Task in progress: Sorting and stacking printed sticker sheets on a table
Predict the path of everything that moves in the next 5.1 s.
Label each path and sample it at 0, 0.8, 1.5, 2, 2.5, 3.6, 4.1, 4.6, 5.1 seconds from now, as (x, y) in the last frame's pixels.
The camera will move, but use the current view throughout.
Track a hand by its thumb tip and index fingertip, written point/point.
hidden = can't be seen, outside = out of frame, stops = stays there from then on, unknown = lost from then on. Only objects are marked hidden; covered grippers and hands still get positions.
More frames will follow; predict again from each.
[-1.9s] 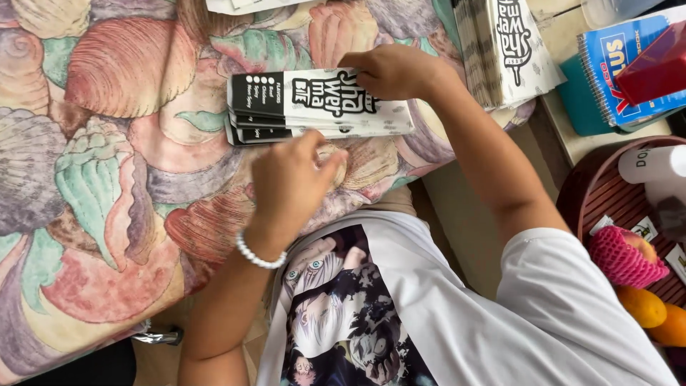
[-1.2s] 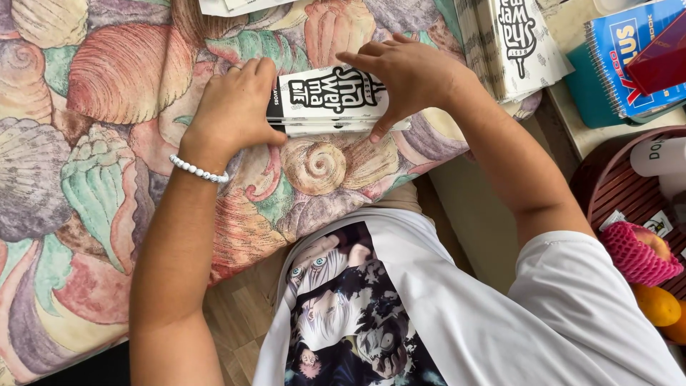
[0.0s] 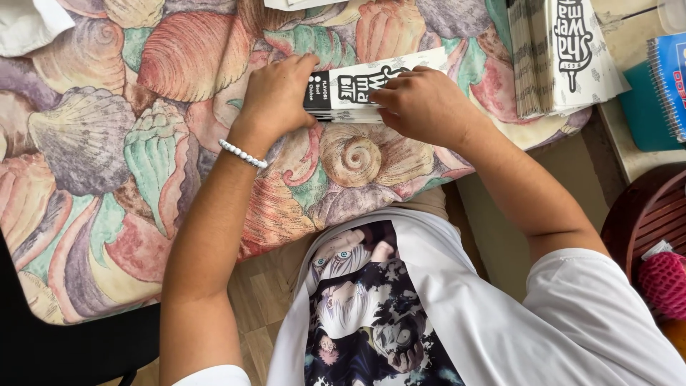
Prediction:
bundle of folded black-and-white printed wrappers: (359, 91) (360, 90) (364, 91) (365, 92) (361, 93) (375, 91) (377, 32) (365, 32) (358, 38)
left hand: (318, 129)/(312, 76) (335, 113)/(322, 115) (332, 121)/(326, 118) (324, 120)/(325, 108) (321, 122)/(315, 80) (323, 132)/(316, 80) (347, 31)/outside (383, 54)/(344, 71) (366, 64)/(343, 46)
right hand: (385, 105)/(382, 106) (378, 114)/(391, 107) (410, 110)/(396, 83) (398, 143)/(368, 50) (404, 127)/(374, 43) (401, 123)/(372, 39) (398, 18)/(396, 8) (386, 58)/(378, 51) (376, 60)/(363, 44)

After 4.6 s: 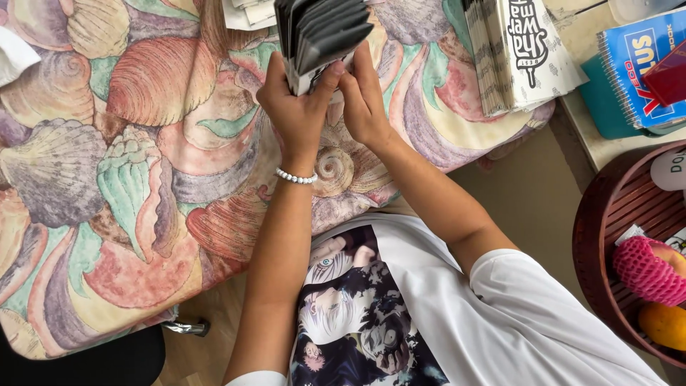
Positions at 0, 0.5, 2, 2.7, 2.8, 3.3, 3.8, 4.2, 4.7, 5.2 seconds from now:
bundle of folded black-and-white printed wrappers: (319, 43) (314, 49) (294, 54) (306, 57) (309, 62) (322, 70) (346, 88) (344, 80) (342, 79) (346, 73)
left hand: (337, 63)/(302, 82) (323, 73)/(299, 58) (291, 116)/(285, 119) (311, 84)/(281, 92) (314, 91)/(279, 93) (319, 122)/(306, 105) (342, 128)/(321, 121) (295, 111)/(298, 80) (295, 80)/(290, 84) (289, 92)/(297, 84)
right hand: (344, 66)/(336, 60) (335, 69)/(321, 54) (320, 72)/(294, 90) (330, 76)/(313, 57) (332, 82)/(314, 65) (348, 76)/(336, 50) (333, 66)/(328, 58) (355, 110)/(334, 37) (374, 109)/(348, 37) (342, 97)/(340, 92)

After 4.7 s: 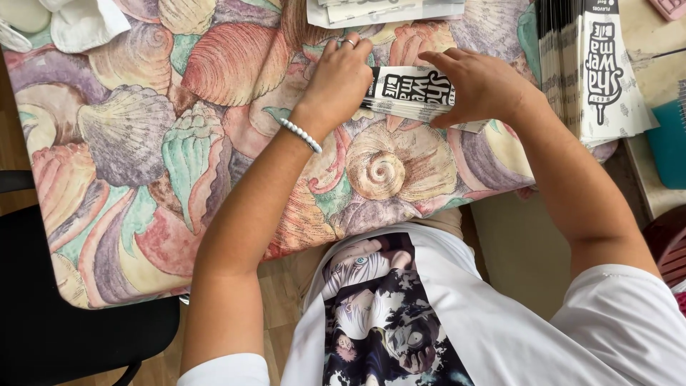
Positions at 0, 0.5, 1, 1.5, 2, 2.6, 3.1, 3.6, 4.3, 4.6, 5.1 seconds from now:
bundle of folded black-and-white printed wrappers: (407, 93) (412, 88) (402, 92) (416, 96) (436, 40) (417, 57) (437, 52) (423, 73) (389, 90) (390, 109) (383, 78)
left hand: (360, 87)/(355, 90) (352, 97)/(361, 90) (355, 112)/(373, 52) (355, 87)/(381, 53) (446, 75)/(420, 65) (387, 85)/(386, 67) (428, 82)/(393, 86) (417, 98)/(414, 89) (376, 53)/(377, 52) (359, 63)/(386, 36) (349, 8)/(385, 5)
right hand: (434, 127)/(421, 54) (404, 110)/(402, 105) (416, 125)/(410, 46) (411, 82)/(399, 64) (435, 73)/(434, 48) (433, 71)/(434, 33) (436, 77)/(417, 66) (444, 78)/(434, 71) (419, 99)/(412, 99) (424, 110)/(412, 103) (435, 111)/(435, 85)

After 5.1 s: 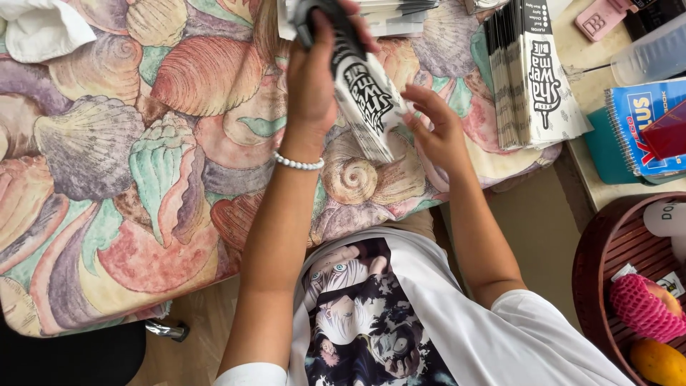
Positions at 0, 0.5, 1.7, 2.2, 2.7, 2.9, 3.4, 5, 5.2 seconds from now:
bundle of folded black-and-white printed wrappers: (356, 80) (406, 74) (348, 96) (354, 88) (524, 68) (573, 73) (565, 72) (568, 66) (568, 66)
stack of unfolded white printed sheets: (375, 9) (375, 9) (375, 9) (375, 9) (375, 9) (375, 9) (375, 9) outside outside
left hand: (322, 15)/(354, 14) (431, 97)/(436, 69) (338, 47)/(342, 26) (327, 27)/(327, 7) outside outside outside outside (333, 1)/outside
right hand: (404, 116)/(403, 92) (415, 116)/(402, 100) (419, 132)/(411, 130) (431, 136)/(432, 155) (540, 129)/(541, 126) (566, 156)/(573, 137) (575, 157)/(579, 147) unknown

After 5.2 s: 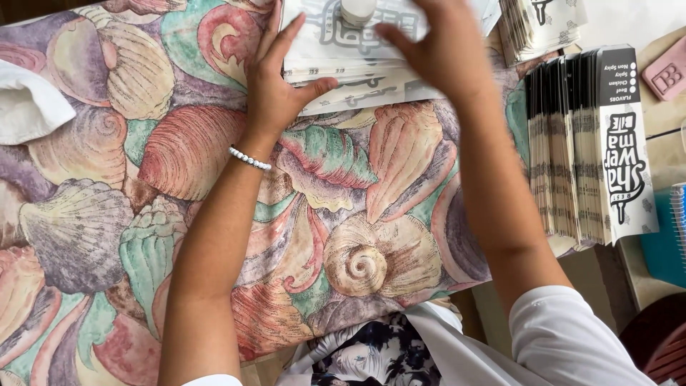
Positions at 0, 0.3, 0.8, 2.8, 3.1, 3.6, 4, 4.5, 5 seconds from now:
stack of unfolded white printed sheets: (370, 38) (367, 34) (387, 26) (363, 49) (344, 87) (329, 110) (327, 109) (332, 114) (333, 115)
small white bottle: (357, 10) (382, 26) (511, 78) (506, 93) stops
left hand: (339, 78)/(301, 14) (338, 75)/(306, 21) (340, 75)/(275, 5) (209, 116)/(196, 40) (239, 178)/(226, 150) (267, 225)/(217, 182) (249, 195)/(219, 178) (254, 200)/(230, 180) (252, 207)/(217, 182)
right hand: (362, 39)/(378, 1) (375, 29)/(376, 19) (483, 71)/(506, 73) unknown

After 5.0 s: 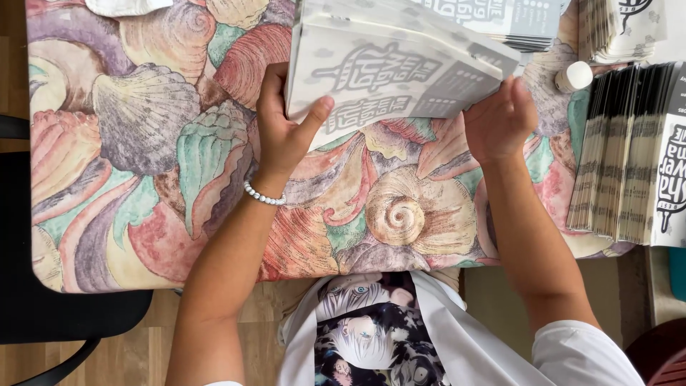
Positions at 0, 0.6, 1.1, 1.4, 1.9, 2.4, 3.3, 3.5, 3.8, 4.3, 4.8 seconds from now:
stack of unfolded white printed sheets: (394, 75) (376, 83) (371, 85) (383, 81) (348, 60) (386, 78) (393, 78) (393, 77) (393, 91) (384, 86) (381, 88)
single white printed sheet: hidden (410, 43) (396, 39) (413, 70) (438, 113) (388, 92) hidden hidden hidden hidden hidden
left hand: (331, 105)/(304, 73) (328, 105)/(314, 89) (331, 107)/(316, 90) (329, 105)/(315, 89) (307, 115)/(318, 90) (329, 110)/(318, 89) (334, 113)/(311, 81) (333, 109)/(318, 90) (342, 121)/(323, 90) (337, 111)/(323, 92) (332, 111)/(311, 73)
right hand: (519, 90)/(483, 49) (395, 45)/(410, 29) (430, 27)/(436, 36) unknown

